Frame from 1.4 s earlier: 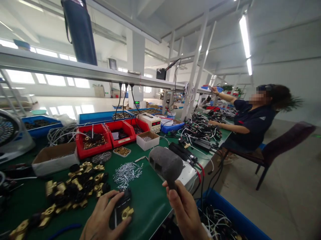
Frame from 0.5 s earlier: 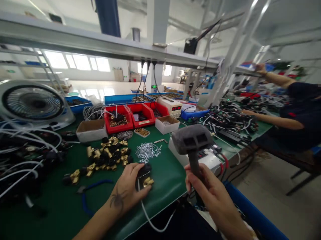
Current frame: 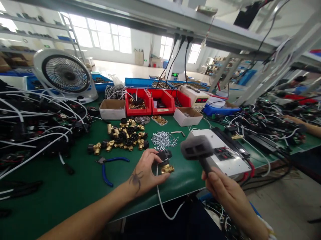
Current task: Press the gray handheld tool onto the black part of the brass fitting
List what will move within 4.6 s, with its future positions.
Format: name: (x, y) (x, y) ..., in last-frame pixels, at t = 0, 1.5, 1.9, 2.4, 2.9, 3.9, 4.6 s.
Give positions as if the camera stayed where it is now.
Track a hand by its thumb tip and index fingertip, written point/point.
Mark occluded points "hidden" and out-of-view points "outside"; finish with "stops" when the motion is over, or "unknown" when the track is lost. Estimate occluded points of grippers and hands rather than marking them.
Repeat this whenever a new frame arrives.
gray mallet: (199, 151) (175, 166) (166, 156) (167, 154) (183, 160) (175, 162) (188, 153)
left hand: (166, 174)/(161, 164) (165, 174)/(160, 165) (168, 177)/(165, 156) (167, 175)/(164, 161) (166, 176)/(160, 165) stops
right hand: (205, 173)/(202, 182) (190, 177)/(196, 189) (168, 178)/(164, 160) (166, 175)/(162, 162) (197, 175)/(198, 179) (192, 174)/(196, 179) (194, 169)/(198, 178)

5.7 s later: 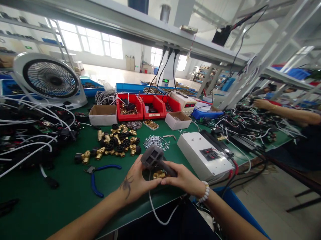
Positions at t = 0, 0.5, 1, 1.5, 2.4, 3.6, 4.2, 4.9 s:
gray mallet: (155, 160) (156, 162) (176, 157) (197, 162) (196, 159) (180, 160) (155, 157) (155, 158)
left hand: (160, 177)/(157, 161) (160, 181)/(158, 164) (161, 183)/(157, 171) (161, 183)/(155, 173) (160, 182)/(153, 173) (159, 180)/(152, 171) (158, 174)/(155, 156) (159, 176)/(155, 159)
right hand: (159, 184)/(155, 164) (160, 184)/(154, 168) (182, 174)/(174, 168) (196, 181)/(195, 191) (192, 179)/(196, 196) (178, 181)/(179, 186) (159, 177)/(155, 159) (160, 176)/(156, 164)

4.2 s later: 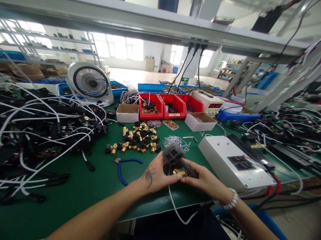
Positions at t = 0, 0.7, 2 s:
gray mallet: (176, 157) (177, 158) (209, 147)
left hand: (180, 176)/(176, 156) (180, 178)/(177, 159) (177, 181)/(176, 169)
right hand: (180, 178)/(176, 159) (182, 178)/(177, 165) (219, 169)/(211, 170)

